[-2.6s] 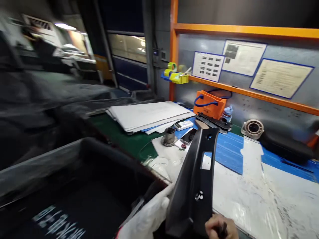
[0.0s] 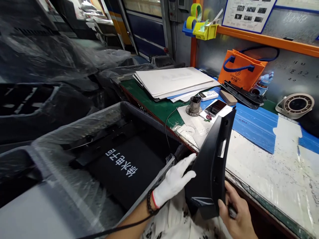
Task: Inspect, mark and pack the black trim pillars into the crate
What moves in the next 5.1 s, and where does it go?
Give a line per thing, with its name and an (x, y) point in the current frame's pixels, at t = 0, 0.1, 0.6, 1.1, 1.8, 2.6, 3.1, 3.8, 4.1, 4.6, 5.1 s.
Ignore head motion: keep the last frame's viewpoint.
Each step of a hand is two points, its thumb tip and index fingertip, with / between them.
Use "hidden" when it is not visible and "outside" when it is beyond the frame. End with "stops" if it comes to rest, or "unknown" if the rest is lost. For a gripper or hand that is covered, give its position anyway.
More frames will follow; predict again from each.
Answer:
black trim pillar: (212, 166) (209, 166) (194, 186) (197, 190) (199, 194) (199, 176) (199, 177) (198, 176) (197, 176) (181, 159) (165, 148)
metal utility knife: (232, 211) (224, 216) (221, 183) (224, 179) (223, 190) (220, 160) (220, 159) (222, 163) (216, 167) (228, 143) (233, 149)
black marker pen: (197, 99) (197, 99) (197, 99) (197, 99) (197, 99) (197, 99) (197, 99) (197, 99) (197, 99) (197, 99) (208, 116)
left hand: (194, 170)/(199, 155) (196, 168)/(200, 154) (206, 181)/(208, 184) (210, 193)/(210, 198) (213, 202)/(212, 205) (185, 166)/(183, 178) (185, 167)/(183, 182) (182, 166)/(182, 180) (183, 165)/(182, 182) (171, 153)/(171, 160) (157, 151)/(153, 150)
right hand: (220, 199)/(220, 181) (215, 204)/(216, 182) (224, 190)/(219, 182) (222, 175)/(226, 187) (224, 186)/(226, 198) (223, 163)/(217, 156) (222, 162)/(216, 158) (222, 166)/(217, 156) (218, 167)/(213, 151) (217, 139)/(216, 142) unknown

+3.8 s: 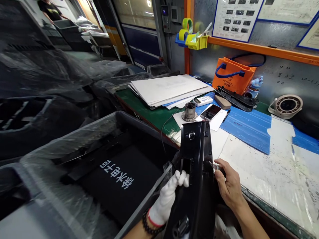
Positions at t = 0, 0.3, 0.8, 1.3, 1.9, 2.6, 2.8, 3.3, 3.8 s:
black trim pillar: (194, 183) (193, 183) (178, 166) (162, 156) (165, 161) (181, 173) (187, 175) (186, 179) (190, 182)
metal utility knife: (217, 167) (212, 172) (222, 147) (227, 153) (236, 163) (235, 165) (246, 152) (237, 190) (218, 199)
black marker pen: (191, 105) (191, 105) (191, 105) (203, 121) (228, 159) (228, 158) (240, 146) (241, 185) (227, 193)
left hand: (178, 173)/(179, 188) (179, 172)/(179, 189) (167, 161)/(167, 168) (154, 160)/(149, 159) (149, 146)/(151, 156) (169, 164)/(176, 175) (175, 167)/(180, 181) (175, 164)/(184, 171) (182, 165)/(190, 173)
right hand: (218, 170)/(213, 161) (214, 172)/(208, 156) (211, 144)/(211, 147) unknown

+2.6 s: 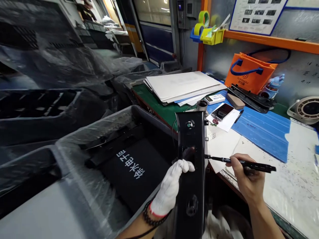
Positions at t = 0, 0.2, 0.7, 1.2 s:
black trim pillar: (191, 173) (197, 175) (196, 180) (200, 183)
metal utility knife: (252, 173) (265, 160) (252, 200) (230, 207)
black marker pen: (242, 163) (257, 152) (255, 195) (239, 201)
left hand: (180, 162)/(186, 174) (185, 166)/(189, 180) (186, 162)/(194, 171) (192, 165)/(200, 174)
right hand: (233, 158)/(231, 159) (245, 146)/(244, 146) (230, 181)/(233, 182) (215, 186)/(212, 186)

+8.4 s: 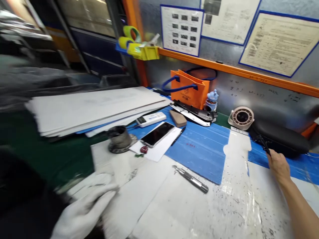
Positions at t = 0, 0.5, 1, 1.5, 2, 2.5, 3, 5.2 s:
bunch of black plastic sprues: (263, 143) (161, 185) outside outside outside outside outside hidden
left hand: (113, 190)/(115, 189) outside/(112, 230) outside outside outside outside outside unknown
right hand: (266, 153)/(265, 154) (152, 188)/(156, 185) outside outside outside outside (145, 216)/(151, 204) unknown

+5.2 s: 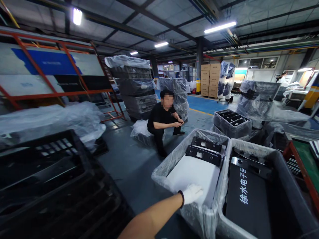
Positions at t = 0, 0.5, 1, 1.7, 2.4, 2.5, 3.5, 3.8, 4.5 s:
left hand: (205, 190)/(202, 191) (230, 224)/(232, 203) outside/(275, 232) outside outside stops

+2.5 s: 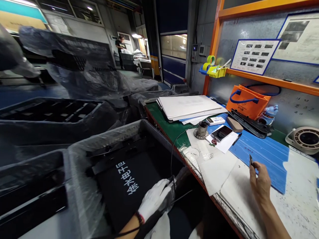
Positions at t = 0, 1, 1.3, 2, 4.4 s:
left hand: (168, 186)/(169, 182) (169, 186)/(170, 182) (169, 186)/(170, 182) (169, 187)/(170, 183) (167, 194)/(167, 194)
right hand: (251, 167)/(251, 163) (249, 164)/(250, 163) (247, 164)/(246, 163) (245, 166)/(246, 164) unknown

